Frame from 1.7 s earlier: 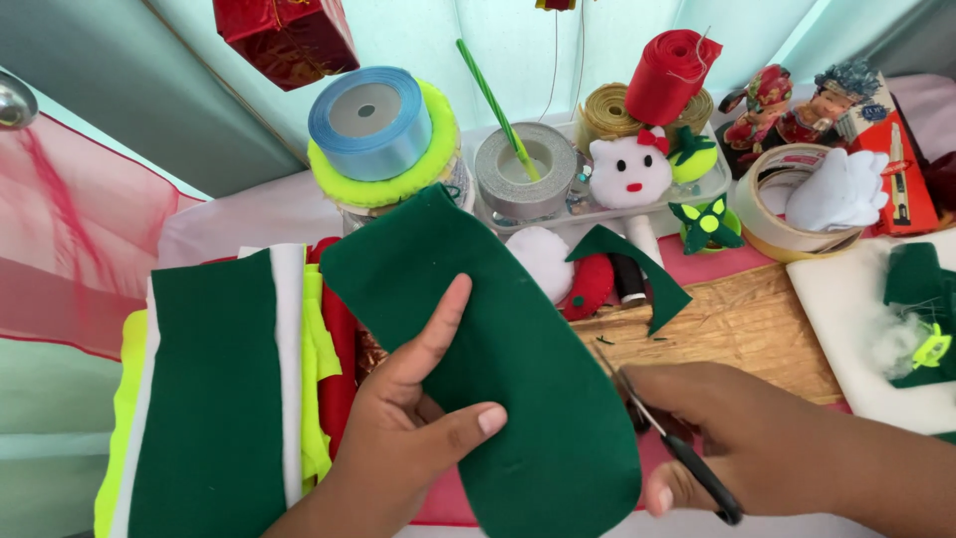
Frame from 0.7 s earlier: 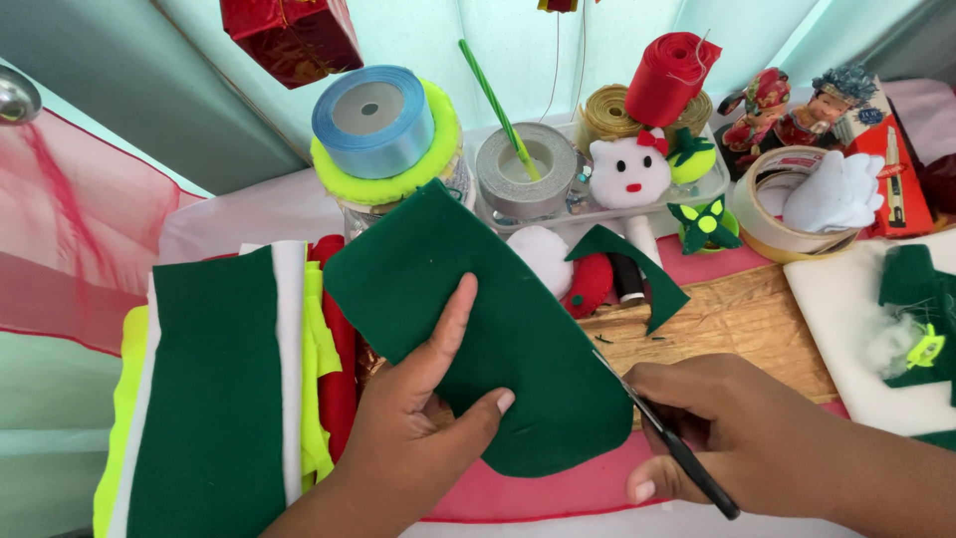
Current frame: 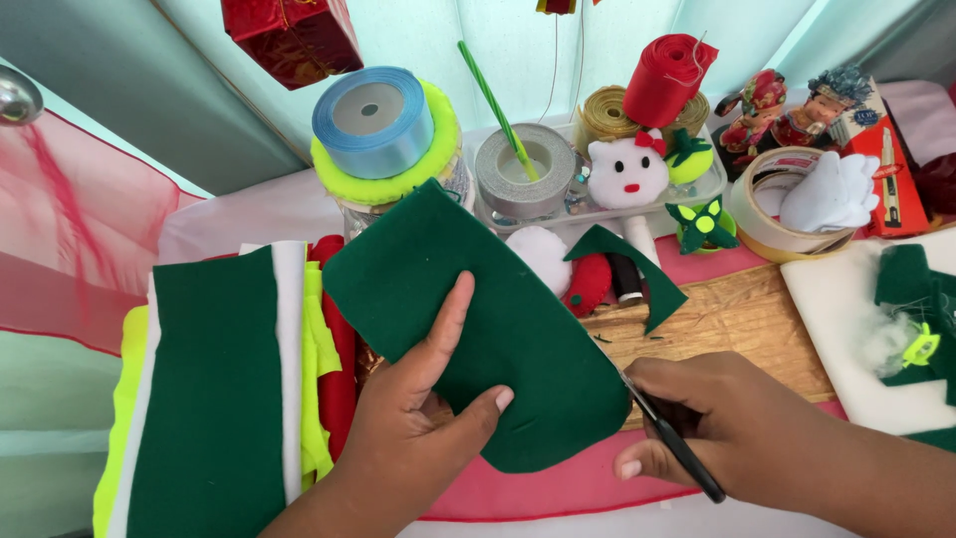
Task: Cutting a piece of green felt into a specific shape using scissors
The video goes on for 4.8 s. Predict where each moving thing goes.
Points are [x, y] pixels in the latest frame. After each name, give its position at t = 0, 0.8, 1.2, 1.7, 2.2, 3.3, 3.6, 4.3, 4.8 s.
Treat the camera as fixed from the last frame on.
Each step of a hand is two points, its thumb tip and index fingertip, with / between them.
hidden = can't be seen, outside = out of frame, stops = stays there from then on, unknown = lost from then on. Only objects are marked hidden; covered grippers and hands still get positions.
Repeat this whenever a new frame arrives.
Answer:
green stocking-shaped felt piece: [480, 330] [484, 335] [485, 333] [491, 336] [496, 339] [511, 348] [511, 349] [497, 341] [486, 332]
left hand: [505, 392]/[466, 275] [512, 407]/[480, 287] [509, 411]/[480, 292] [510, 419]/[490, 300] [516, 415]/[488, 296] [533, 434]/[511, 309] [534, 437]/[516, 314] [514, 426]/[490, 302] [504, 409]/[475, 290]
right hand: [618, 465]/[657, 425] [625, 473]/[663, 435] [620, 464]/[652, 423] [631, 478]/[670, 431] [623, 475]/[662, 433] [617, 471]/[661, 433] [620, 471]/[658, 437] [645, 479]/[672, 433] [639, 476]/[683, 432]

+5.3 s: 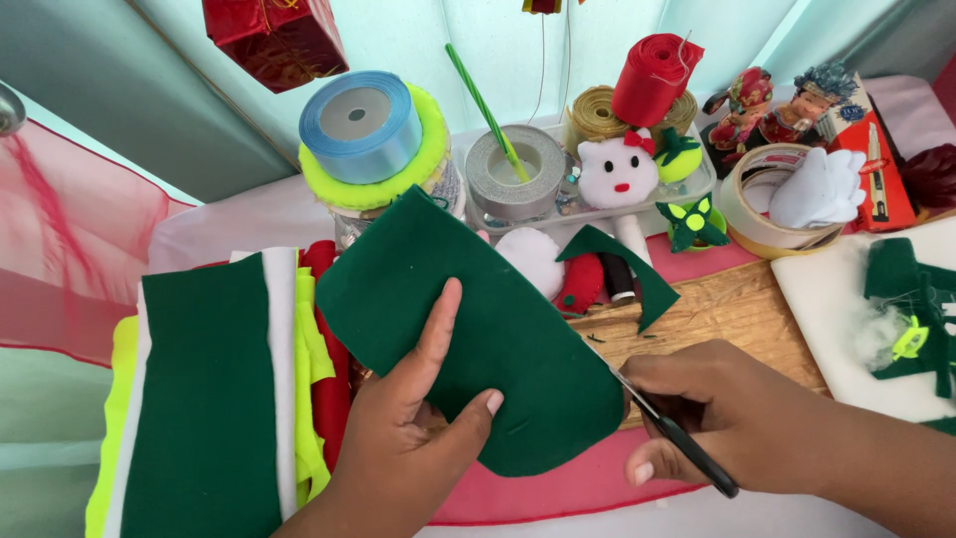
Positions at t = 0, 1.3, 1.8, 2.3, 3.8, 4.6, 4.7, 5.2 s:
green stocking-shaped felt piece: [472, 333] [473, 331] [469, 329] [493, 346] [504, 349] stops
black-handled scissors: [663, 420] [657, 416] [659, 390] [664, 416] stops
left hand: [495, 395]/[455, 282] [491, 406]/[451, 287] [486, 404]/[446, 284] [515, 424]/[485, 303] [527, 437]/[499, 314] [534, 444]/[512, 319] stops
right hand: [623, 472]/[675, 427] [618, 456]/[661, 425] [618, 429]/[631, 406] [626, 472]/[667, 422] [612, 455]/[658, 424] [618, 464]/[666, 424] [617, 460]/[667, 426] [614, 455]/[656, 425]

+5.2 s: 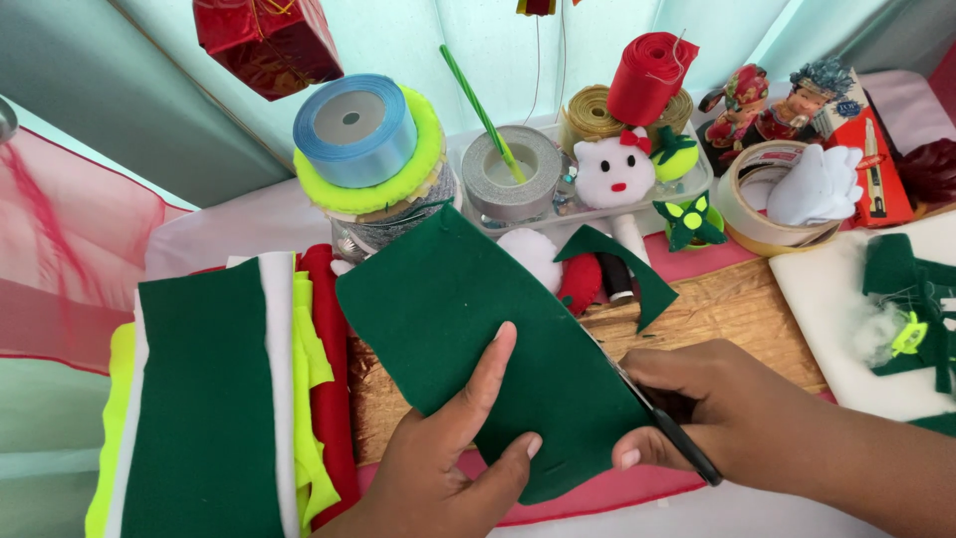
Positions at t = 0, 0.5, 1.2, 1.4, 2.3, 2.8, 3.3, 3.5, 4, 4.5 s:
green stocking-shaped felt piece: [505, 356] [508, 359] [504, 358] [504, 357] [514, 363] [530, 392] [502, 386] [491, 376] [517, 397] [519, 394]
black-handled scissors: [657, 412] [658, 420] [656, 415] [657, 415] [685, 388] [651, 440] [656, 445] [659, 425] [656, 443] [655, 434]
left hand: [528, 446]/[503, 321] [530, 450]/[509, 323] [531, 451]/[498, 321] [532, 449]/[495, 317] [546, 463]/[524, 335] [520, 414]/[526, 351] [515, 426]/[452, 318] [498, 414]/[433, 305] [521, 430]/[470, 317] [529, 442]/[477, 329]
right hand: [612, 457]/[654, 426] [617, 465]/[666, 428] [608, 459]/[654, 424] [612, 460]/[656, 425] [629, 428]/[624, 369] [619, 473]/[630, 452] [612, 474]/[623, 452] [611, 475]/[632, 420] [630, 507]/[648, 448] [614, 485]/[656, 439]

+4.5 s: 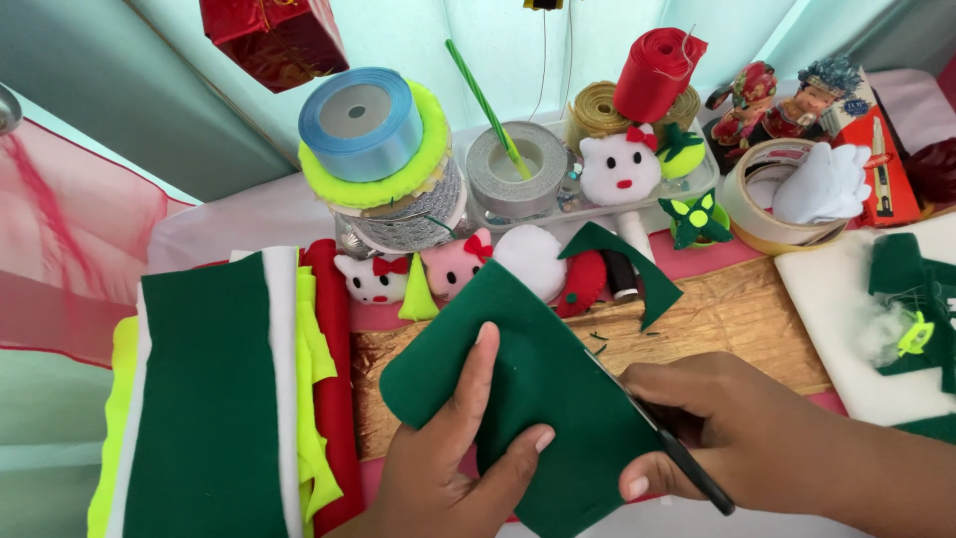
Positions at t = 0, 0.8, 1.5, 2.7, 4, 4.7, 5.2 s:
green stocking-shaped felt piece: [526, 392] [529, 386] [546, 399] [559, 411] [571, 424] [524, 449] [533, 442]
black-handled scissors: [662, 433] [657, 431] [659, 433] [659, 437] [656, 431] [656, 441] [673, 455]
left hand: [535, 439]/[485, 326] [533, 433]/[471, 314] [551, 449]/[500, 331] [568, 475]/[523, 346] [577, 490]/[543, 362] [441, 416]/[464, 368] [488, 408]/[512, 354]
right hand: [621, 484]/[663, 439] [610, 479]/[641, 427] [614, 483]/[642, 431] [610, 486]/[640, 439] [607, 479]/[643, 434] [624, 499]/[627, 430] [638, 520]/[628, 451]

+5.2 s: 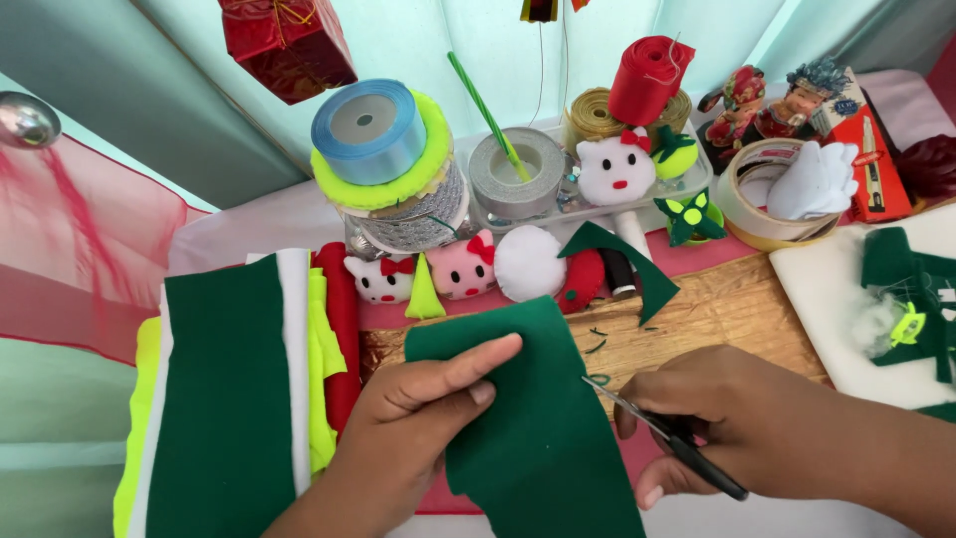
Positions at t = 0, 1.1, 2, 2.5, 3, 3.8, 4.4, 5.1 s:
green stocking-shaped felt piece: [533, 427] [550, 394] [555, 395] stops
black-handled scissors: [668, 438] [655, 430] [659, 418] stops
left hand: [490, 395]/[512, 345] [525, 419]/[477, 315] [547, 435]/[476, 301] [540, 428]/[483, 297] [548, 435]/[493, 310] [542, 428]/[479, 305] stops
right hand: [634, 500]/[625, 436] [615, 483]/[646, 433] [615, 464]/[664, 425] [630, 463]/[634, 433] [622, 456]/[645, 433] [613, 450]/[605, 422] [615, 448]/[651, 417] [618, 458]/[649, 423]

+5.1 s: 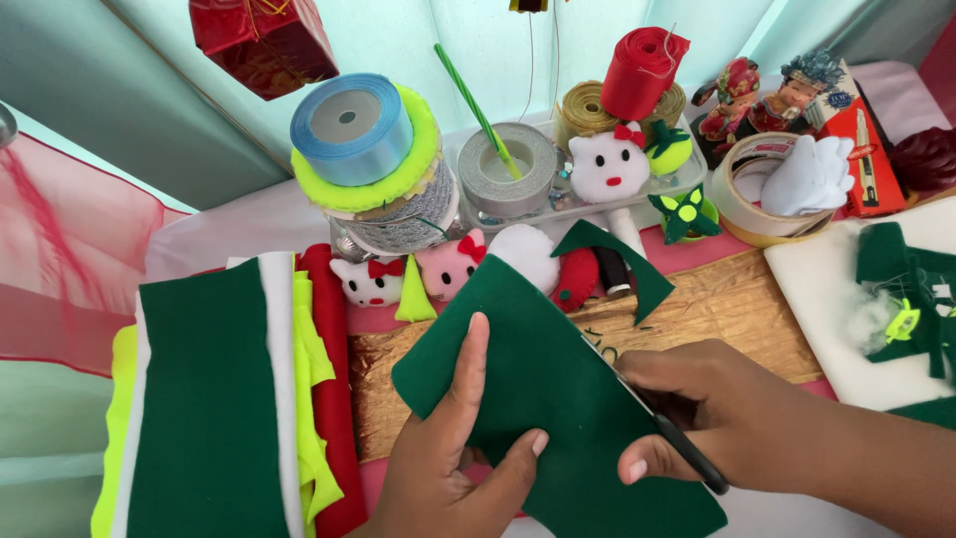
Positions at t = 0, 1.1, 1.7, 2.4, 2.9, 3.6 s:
green stocking-shaped felt piece: [559, 405] [570, 415] [568, 412] [577, 422] [576, 420] [591, 435]
left hand: [535, 438]/[470, 309] [550, 456]/[503, 325] [549, 451]/[499, 322] [566, 469]/[525, 336] [563, 467]/[524, 334] [577, 486]/[553, 357]

